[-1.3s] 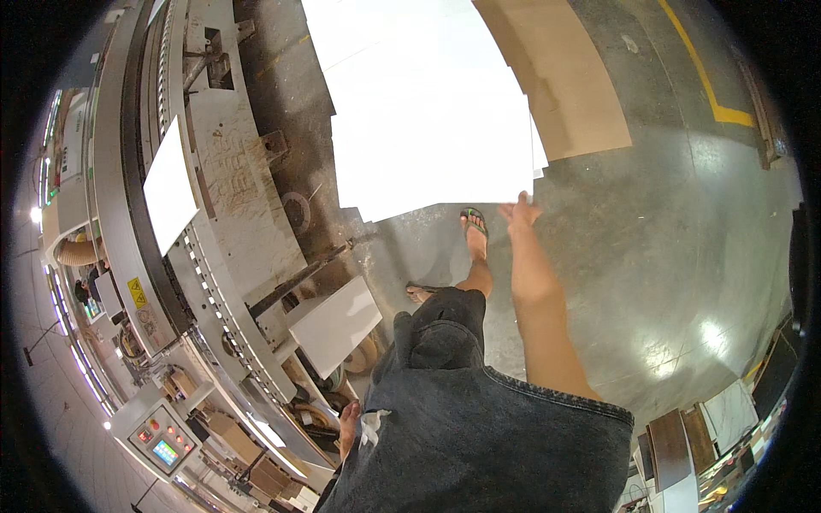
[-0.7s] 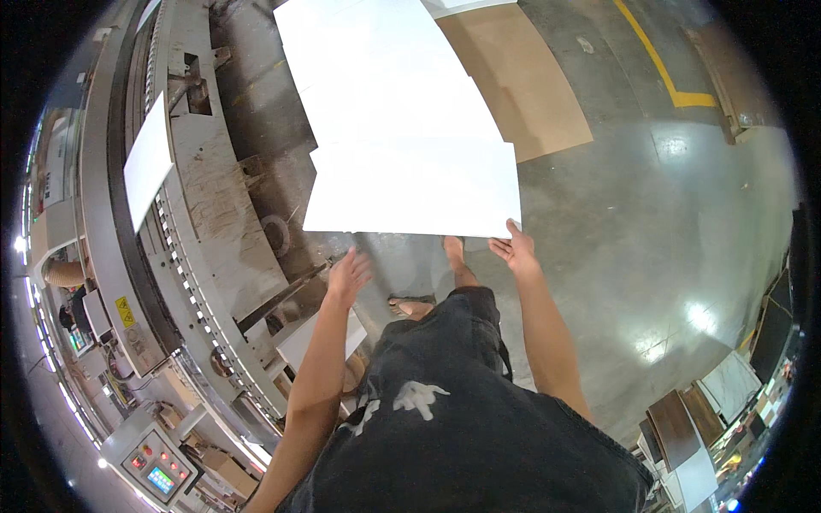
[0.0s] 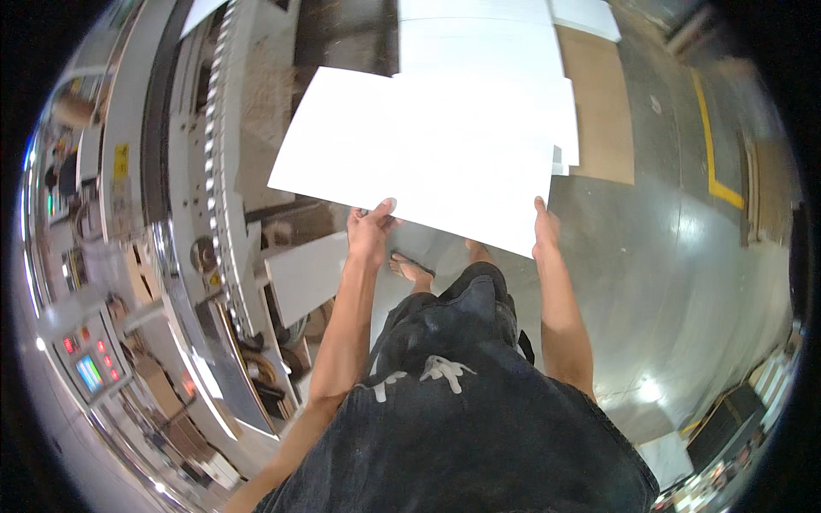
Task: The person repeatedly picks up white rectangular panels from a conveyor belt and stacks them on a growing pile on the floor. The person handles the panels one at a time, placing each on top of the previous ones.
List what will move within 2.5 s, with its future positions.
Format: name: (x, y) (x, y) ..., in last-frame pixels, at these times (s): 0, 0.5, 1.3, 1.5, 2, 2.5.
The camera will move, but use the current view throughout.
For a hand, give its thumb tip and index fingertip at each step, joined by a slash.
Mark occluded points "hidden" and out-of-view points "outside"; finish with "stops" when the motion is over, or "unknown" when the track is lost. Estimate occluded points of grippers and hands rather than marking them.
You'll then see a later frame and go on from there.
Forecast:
white rectangular panel: (418, 156) (274, 257) (248, 295) (233, 292) (226, 258) (217, 209)
left hand: (385, 200)/(378, 195) (270, 324)/(275, 316) (235, 320)/(239, 319) (222, 313)/(227, 314) (213, 284)/(218, 287) (194, 238)/(201, 247)
right hand: (538, 198)/(529, 207) (401, 202)/(404, 216) (324, 314)/(330, 302) (303, 324)/(313, 314) (287, 277)/(304, 269) (271, 217)/(292, 216)

